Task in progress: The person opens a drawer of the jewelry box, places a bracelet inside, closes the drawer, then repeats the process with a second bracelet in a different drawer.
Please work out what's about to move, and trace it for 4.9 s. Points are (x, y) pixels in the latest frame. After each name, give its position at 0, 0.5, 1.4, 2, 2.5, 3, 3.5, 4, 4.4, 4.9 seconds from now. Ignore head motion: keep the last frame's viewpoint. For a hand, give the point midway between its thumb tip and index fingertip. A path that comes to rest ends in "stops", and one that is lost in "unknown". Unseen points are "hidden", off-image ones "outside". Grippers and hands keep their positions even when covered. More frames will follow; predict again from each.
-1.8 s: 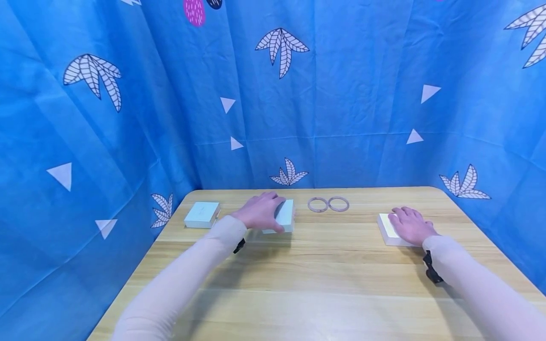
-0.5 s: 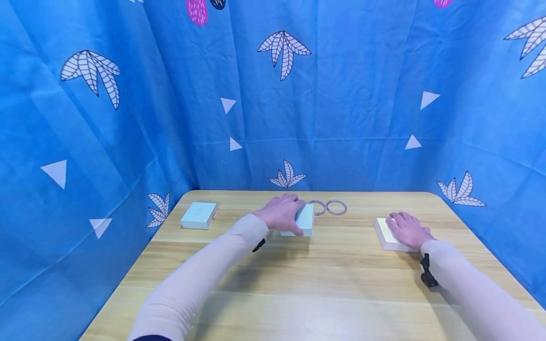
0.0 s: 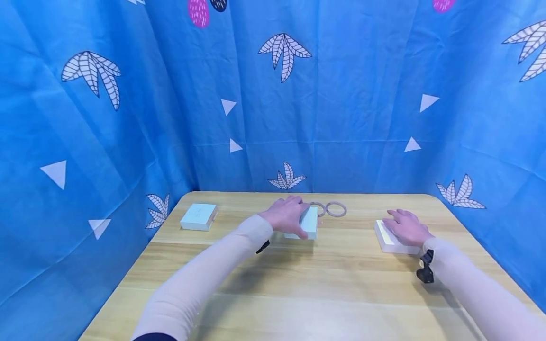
mint green jewelry box with sliding drawer: (304, 222) (306, 223) (313, 226) (310, 231) (306, 235) (304, 237) (304, 238) (304, 239) (303, 239) (298, 238)
left hand: (306, 223) (309, 225) (317, 227) (312, 233) (308, 238) (305, 242) (305, 242) (308, 230) (303, 222) (299, 219)
right hand: (383, 216) (357, 215) (318, 222) (317, 228) (312, 233) (310, 236) (310, 238) (310, 238) (310, 238) (305, 236)

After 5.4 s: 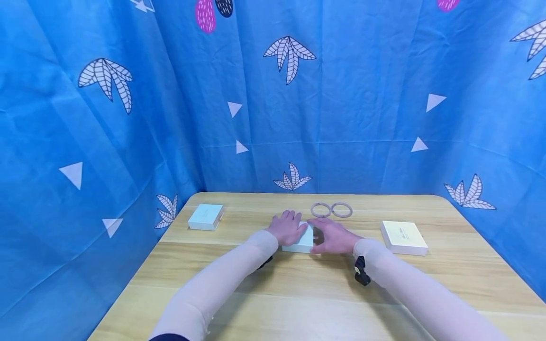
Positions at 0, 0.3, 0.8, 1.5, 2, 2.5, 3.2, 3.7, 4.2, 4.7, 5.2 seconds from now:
right hand: (305, 236) (302, 236) (300, 236) (300, 235) (307, 231) (306, 235) (306, 237) (307, 238) (310, 238) (317, 239) (323, 239)

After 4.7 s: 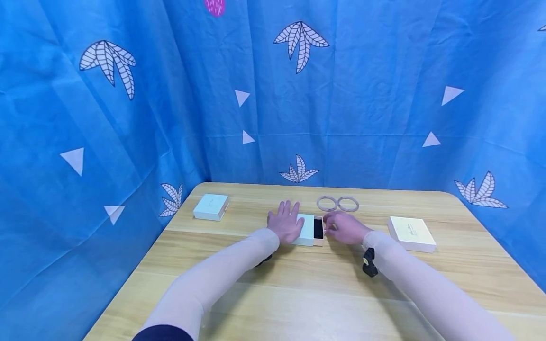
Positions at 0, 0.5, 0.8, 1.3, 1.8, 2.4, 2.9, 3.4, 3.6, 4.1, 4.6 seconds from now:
right hand: (323, 234) (329, 234) (332, 235) (337, 235) (338, 235) (337, 222) (328, 212) (319, 208) stops

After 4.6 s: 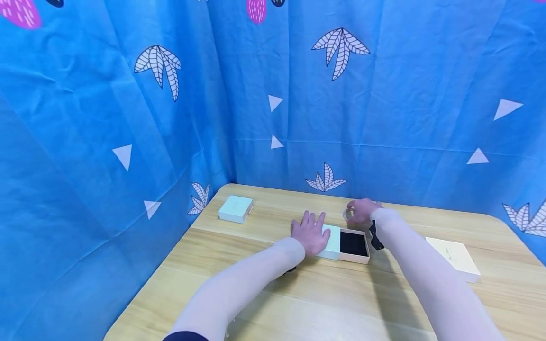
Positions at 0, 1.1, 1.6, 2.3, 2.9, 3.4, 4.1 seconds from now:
pale lilac bangle bracelet: (352, 215) (352, 215) (353, 215) (355, 219) (357, 227) (357, 234) (354, 239)
right hand: (345, 217) (344, 216) (345, 215) (347, 219) (350, 228) (349, 237) (346, 241)

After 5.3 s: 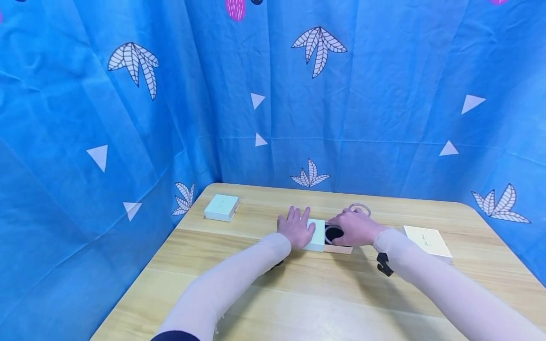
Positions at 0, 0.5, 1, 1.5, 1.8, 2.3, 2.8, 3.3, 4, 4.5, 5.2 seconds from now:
right hand: (327, 235) (335, 235) (342, 237) (344, 237) (344, 237) (343, 237) (336, 235) (331, 235) (327, 234) stops

